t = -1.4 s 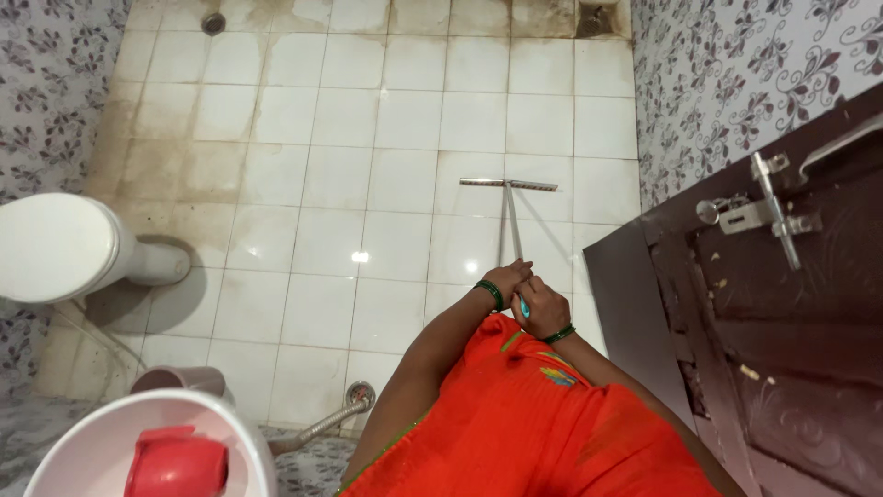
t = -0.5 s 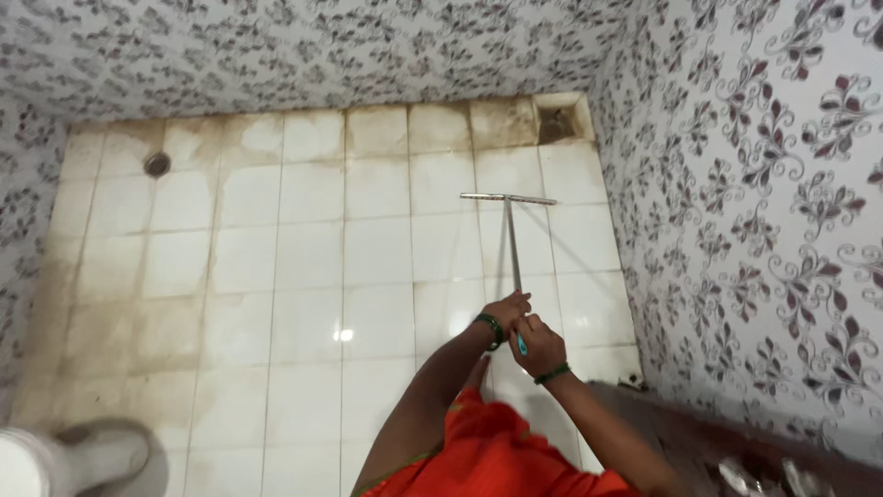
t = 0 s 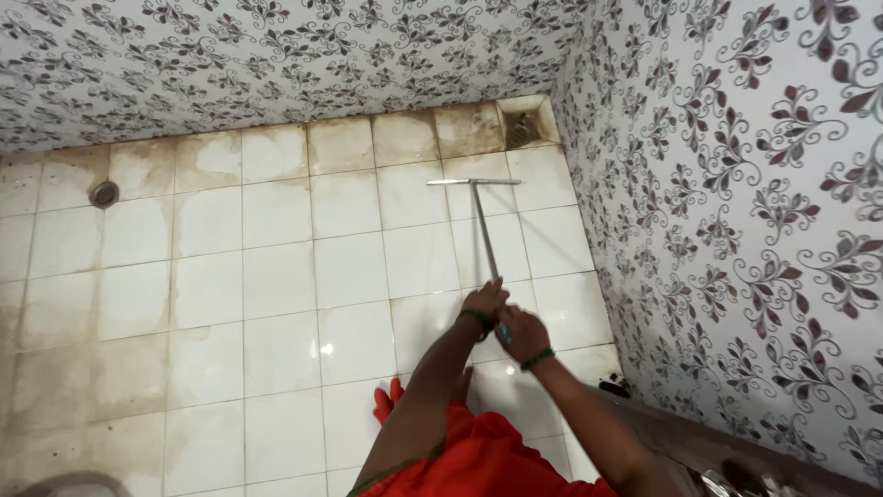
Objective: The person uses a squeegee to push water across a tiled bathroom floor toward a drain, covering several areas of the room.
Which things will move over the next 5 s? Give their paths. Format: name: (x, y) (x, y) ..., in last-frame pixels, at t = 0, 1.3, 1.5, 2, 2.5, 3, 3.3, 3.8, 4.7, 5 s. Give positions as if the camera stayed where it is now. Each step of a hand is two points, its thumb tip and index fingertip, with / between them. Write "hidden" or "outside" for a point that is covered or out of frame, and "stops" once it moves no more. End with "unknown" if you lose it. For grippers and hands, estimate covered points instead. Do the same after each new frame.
long metal floor squeegee with turquoise grip: (486, 235) (562, 341) (541, 262) (522, 282) (509, 435) (465, 429) (425, 344) (421, 317) (515, 457) (485, 331)
left hand: (498, 315)/(506, 295) (578, 430)/(582, 413) (553, 342)/(557, 327) (540, 380)/(544, 361) outside/(564, 496) outside/(520, 481) (474, 406)/(473, 393) (465, 356)/(465, 352) outside (505, 415)/(509, 400)
right hand: (498, 327)/(500, 314) (581, 462)/(584, 445) (555, 362)/(558, 342) (542, 405)/(543, 381) outside outside (467, 445)/(467, 433) (460, 397)/(458, 387) outside (497, 442)/(501, 426)

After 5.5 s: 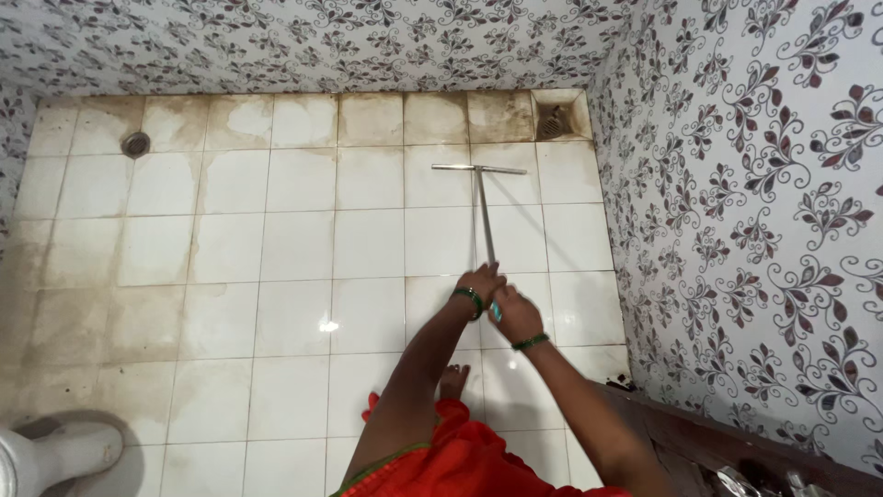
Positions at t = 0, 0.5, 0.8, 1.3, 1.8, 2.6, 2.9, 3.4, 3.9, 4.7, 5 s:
long metal floor squeegee with turquoise grip: (486, 221) (481, 344) (493, 432) (463, 380) (448, 264) outside (564, 461) (513, 296) (497, 275) (524, 470) (463, 420)
left hand: (489, 298)/(502, 281) (513, 448)/(515, 430) outside/(549, 488) (503, 462)/(506, 445) (480, 317)/(483, 308) outside outside (523, 385)/(535, 368) (512, 356)/(520, 341) outside outside
right hand: (493, 310)/(498, 294) (514, 482)/(516, 463) outside outside/(505, 489) (473, 337)/(478, 328) outside outside (525, 405)/(532, 387) (517, 375)/(521, 361) outside outside

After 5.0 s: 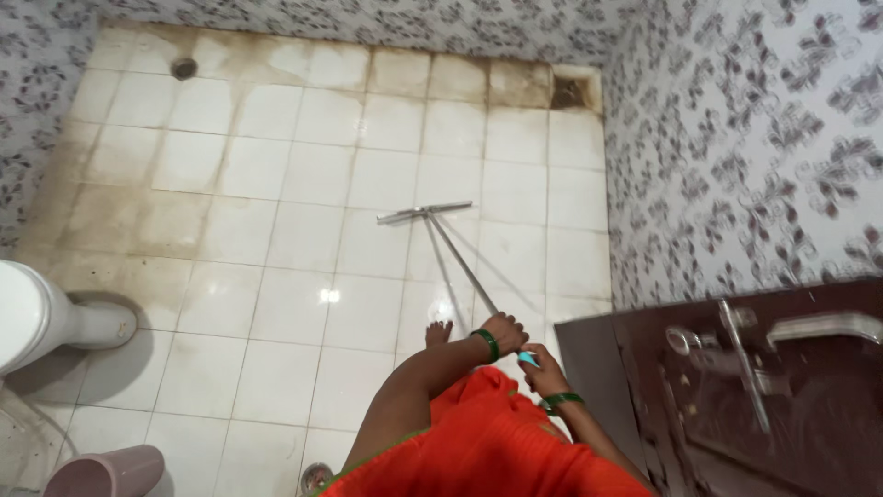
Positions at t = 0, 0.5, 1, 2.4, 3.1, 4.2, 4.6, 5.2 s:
long metal floor squeegee with turquoise grip: (461, 262) (406, 170) (445, 232) (545, 197) (518, 307) (398, 245) (436, 271) (523, 376)
left hand: (520, 346)/(518, 341) (443, 236)/(443, 225) (504, 307)/(505, 296) (535, 266)/(547, 261) (546, 405)/(552, 390) (446, 303)/(447, 296) (492, 344)/(491, 333) (564, 485)/(568, 463)
right hand: (520, 360)/(520, 349) (443, 237)/(448, 227) (509, 310)/(505, 309) (540, 262)/(538, 264) (549, 415)/(544, 411) (453, 302)/(451, 306) (498, 346)/(495, 337) (573, 489)/(570, 467)

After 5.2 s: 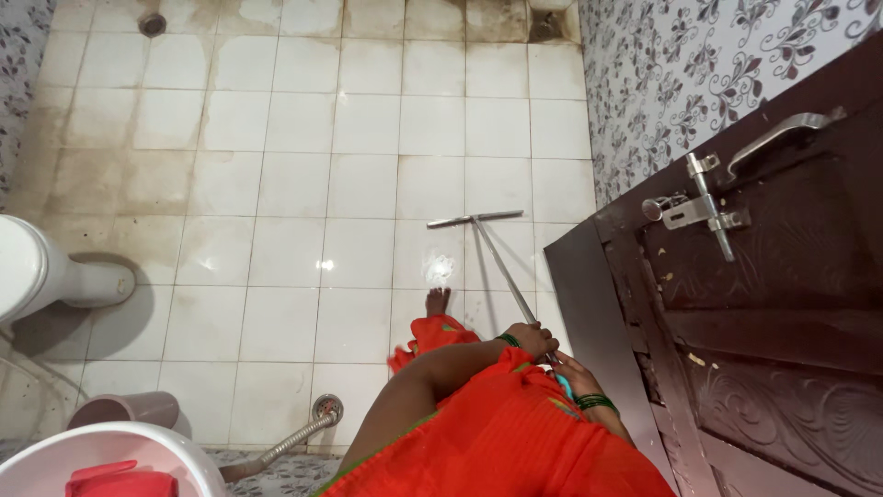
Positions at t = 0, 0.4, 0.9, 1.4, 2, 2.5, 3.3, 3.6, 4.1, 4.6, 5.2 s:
long metal floor squeegee with turquoise grip: (505, 272) (516, 250) (521, 191) (511, 236) (507, 349) (448, 298) (455, 305) (506, 350) (534, 418) (472, 367) (485, 444)
left hand: (547, 364)/(551, 347) (548, 333)/(551, 321) (514, 263)/(527, 251) (519, 326)/(528, 305) (567, 448)/(570, 425) (499, 367)/(497, 353) (519, 382)/(516, 361) (561, 451)/(556, 424) outside/(583, 485) (507, 439)/(509, 414) outside
right hand: (554, 363)/(552, 350) (555, 331)/(549, 323) (524, 255)/(519, 251) (525, 314)/(518, 306) (576, 449)/(569, 428) (502, 378)/(497, 357) (526, 386)/(523, 372) (565, 456)/(561, 437) outside/(583, 494) (512, 439)/(503, 426) outside

